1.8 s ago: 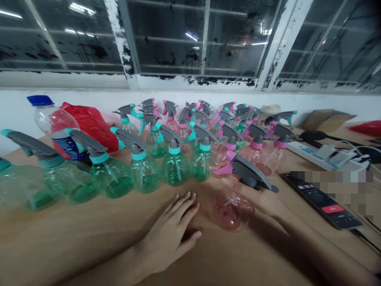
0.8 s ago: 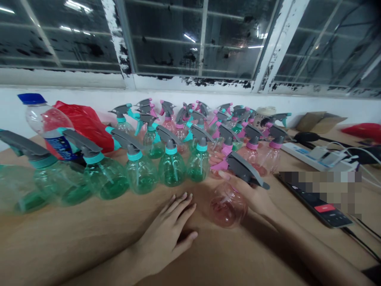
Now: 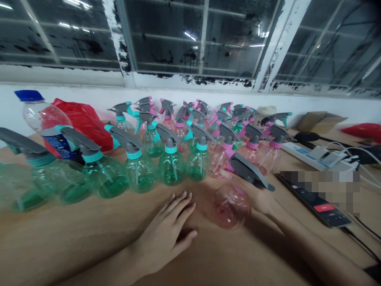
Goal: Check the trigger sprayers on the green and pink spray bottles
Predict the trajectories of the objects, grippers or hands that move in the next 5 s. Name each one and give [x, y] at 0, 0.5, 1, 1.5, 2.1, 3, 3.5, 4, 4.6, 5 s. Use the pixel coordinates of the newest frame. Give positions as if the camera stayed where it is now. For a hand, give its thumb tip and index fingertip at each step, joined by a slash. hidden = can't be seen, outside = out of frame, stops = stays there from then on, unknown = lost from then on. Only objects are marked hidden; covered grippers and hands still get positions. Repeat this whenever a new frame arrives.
right hand: [223, 176]/[224, 178] [222, 178]/[222, 175] [222, 178]/[229, 180] [224, 180]/[222, 177] [221, 183]/[223, 180] [227, 180]/[228, 181] [226, 182]/[230, 181] [227, 182]/[231, 185] [227, 181]/[231, 182] [224, 181]/[219, 176]

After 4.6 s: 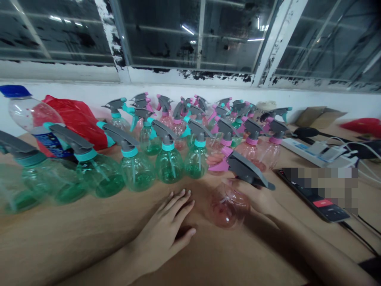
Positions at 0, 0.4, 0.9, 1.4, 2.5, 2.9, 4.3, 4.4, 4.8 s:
pink spray bottle: [232, 197] [233, 200] [228, 200] [272, 182] [351, 151] [287, 141] [290, 151] stops
left hand: [194, 229]/[196, 203] [194, 228]/[195, 202] [192, 229]/[195, 203] [192, 227]/[194, 202] [239, 209]/[246, 195] [251, 203]/[258, 188] [122, 225]/[135, 204] [15, 252]/[41, 223] outside
right hand: [226, 179]/[230, 179] [223, 179]/[218, 173] [218, 181]/[217, 177] unknown

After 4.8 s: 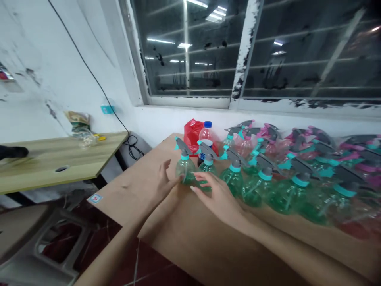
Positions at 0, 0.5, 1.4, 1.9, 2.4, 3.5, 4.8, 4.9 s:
green spray bottle: [185, 168] [175, 173] outside outside outside [380, 246] outside outside
left hand: [182, 173]/[173, 161] [180, 178]/[173, 166] outside [339, 274]/[337, 231] [335, 271]/[324, 236] [323, 260]/[310, 228] stops
right hand: [197, 188]/[194, 177] [195, 199]/[193, 190] outside unknown

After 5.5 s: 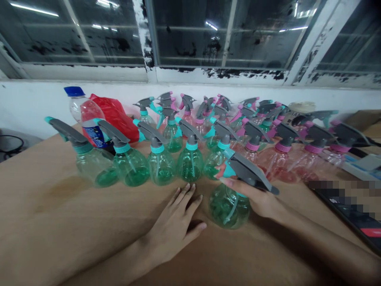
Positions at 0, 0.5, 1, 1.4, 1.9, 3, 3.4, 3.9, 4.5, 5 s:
green spray bottle: [230, 201] [229, 200] [229, 200] [230, 200] [230, 202] [231, 202] [230, 201] [230, 201] [210, 210] [95, 266]
right hand: [224, 179]/[219, 173] [222, 178]/[213, 160] [224, 179]/[214, 167] [223, 181]/[215, 163] [224, 179]/[214, 164] [224, 180]/[216, 169] [223, 177]/[213, 166] [222, 179]/[214, 159] [202, 187]/[198, 166] [77, 242]/[80, 211]

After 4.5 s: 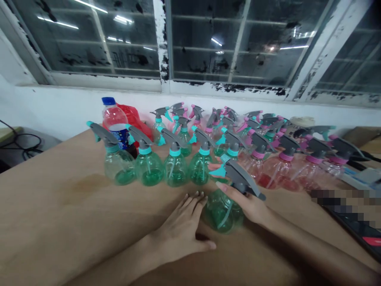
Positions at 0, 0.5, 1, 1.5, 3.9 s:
green spray bottle: [225, 206] [146, 236] [51, 246] [68, 182] [92, 163]
green spray bottle: [118, 163] [118, 163] [118, 163] [118, 163] [224, 207]
left hand: [214, 246]/[208, 199] [158, 276]/[156, 212] [78, 261]/[77, 214] [67, 190]/[64, 172] [207, 243]/[203, 197]
right hand: [219, 185]/[214, 167] [126, 220]/[127, 196] [12, 272]/[26, 210] [77, 142]/[97, 136] [218, 181]/[212, 176]

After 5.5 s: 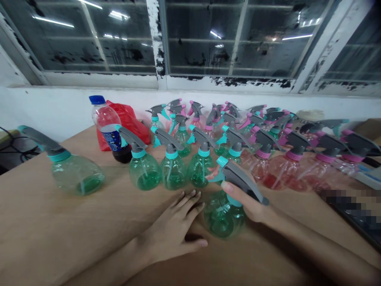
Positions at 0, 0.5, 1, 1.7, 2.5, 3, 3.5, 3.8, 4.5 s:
right hand: [220, 186]/[212, 182] [218, 188]/[209, 175] [217, 189]/[207, 171] [216, 184]/[215, 188] unknown

